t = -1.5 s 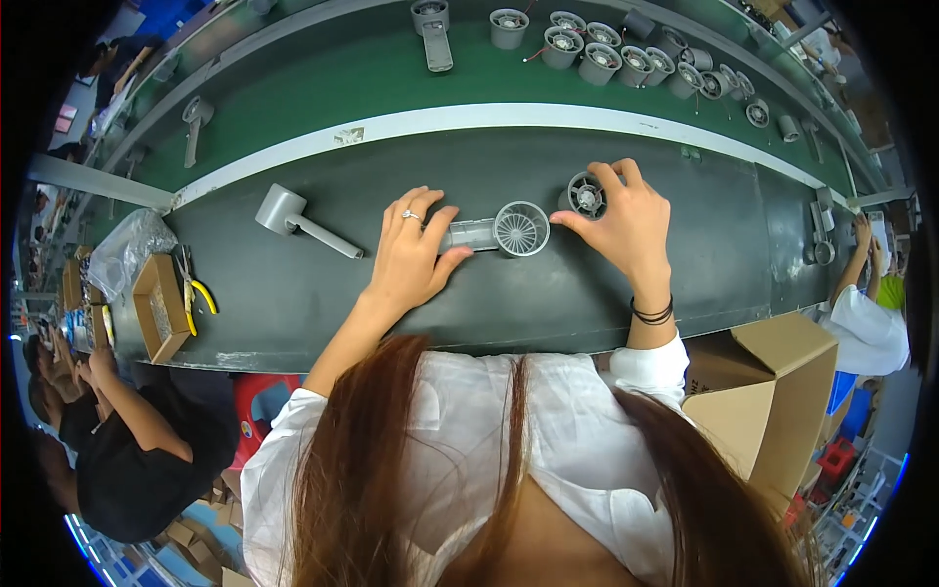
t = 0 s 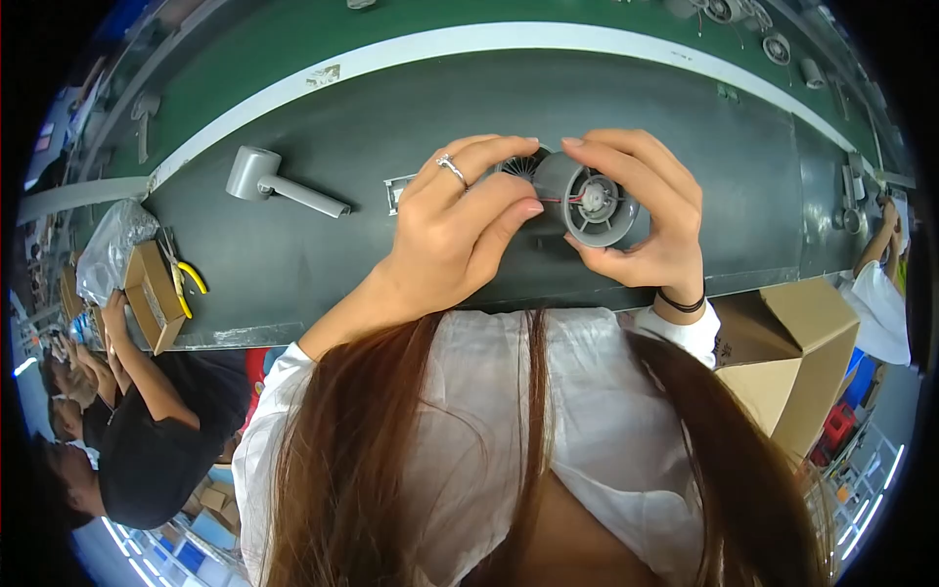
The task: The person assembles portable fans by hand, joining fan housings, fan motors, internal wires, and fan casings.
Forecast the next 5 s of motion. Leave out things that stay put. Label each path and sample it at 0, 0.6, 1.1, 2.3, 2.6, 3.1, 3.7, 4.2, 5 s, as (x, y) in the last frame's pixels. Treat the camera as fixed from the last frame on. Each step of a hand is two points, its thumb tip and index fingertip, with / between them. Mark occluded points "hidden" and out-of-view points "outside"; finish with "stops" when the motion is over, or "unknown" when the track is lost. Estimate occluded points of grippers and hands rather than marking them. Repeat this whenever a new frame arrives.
gray cylindrical fan motor with red wire: (590, 203) (588, 217) (592, 227) (588, 241) (576, 242) (583, 237) (607, 192) (562, 188) (545, 179)
gray fan housing with grille and open handle: (516, 167) (516, 167) (516, 167) (516, 167) (516, 167) (516, 167) (516, 167) (496, 186) (503, 188)
left hand: (534, 211)/(526, 189) (508, 202)/(529, 192) (507, 203)/(530, 199) (513, 230)/(499, 253) (509, 226)/(493, 245) (510, 222)/(496, 250) (488, 174)/(467, 147) (494, 201)/(490, 159) (497, 188)/(500, 182)
right hand: (590, 221)/(578, 147) (581, 240)/(577, 197) (572, 272)/(584, 228) (571, 263)/(575, 229) (561, 253)/(556, 231) (567, 246)/(563, 226) (594, 206)/(591, 178) (570, 211)/(549, 180) (549, 206)/(535, 181)

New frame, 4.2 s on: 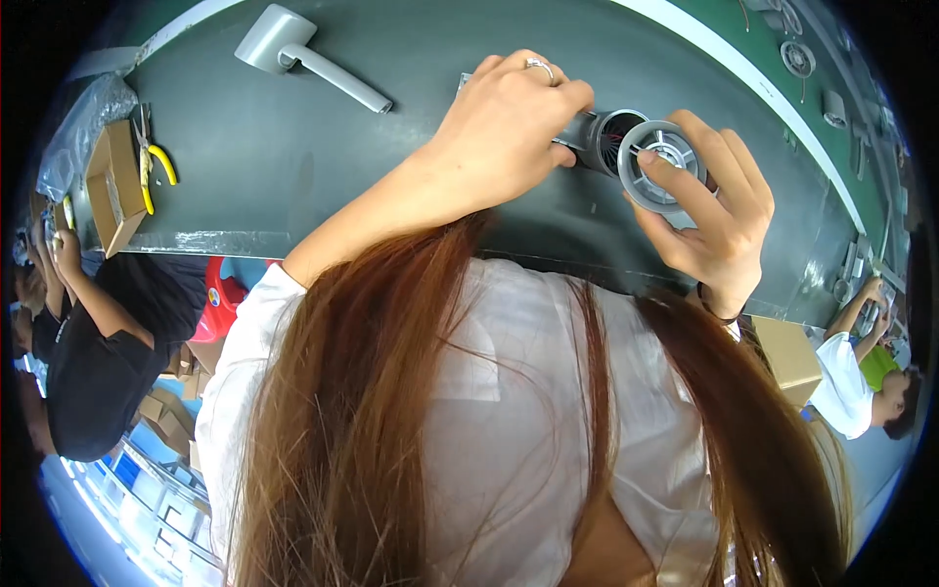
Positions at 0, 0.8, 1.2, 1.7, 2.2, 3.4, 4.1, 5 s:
gray cylindrical fan motor with red wire: (662, 169) (641, 150) (643, 138) (637, 132) (628, 150) (630, 164) (648, 175) (668, 199)
gray fan housing with grille and open handle: (581, 135) (586, 139) (591, 140) (581, 147) (578, 155) (582, 165) (596, 177) (582, 180)
left hand: (563, 148)/(577, 104) (572, 136)/(575, 131) (561, 134)/(567, 122) (563, 123)/(565, 116) (561, 143)/(567, 125) (579, 179)/(574, 160) (593, 186)/(588, 157) unknown
right hand: (654, 192)/(659, 157) (632, 178)/(639, 150) (611, 162)/(635, 126) (614, 151)/(645, 117) (620, 173)/(659, 139) (596, 174)/(658, 140) (624, 203)/(650, 150) unknown

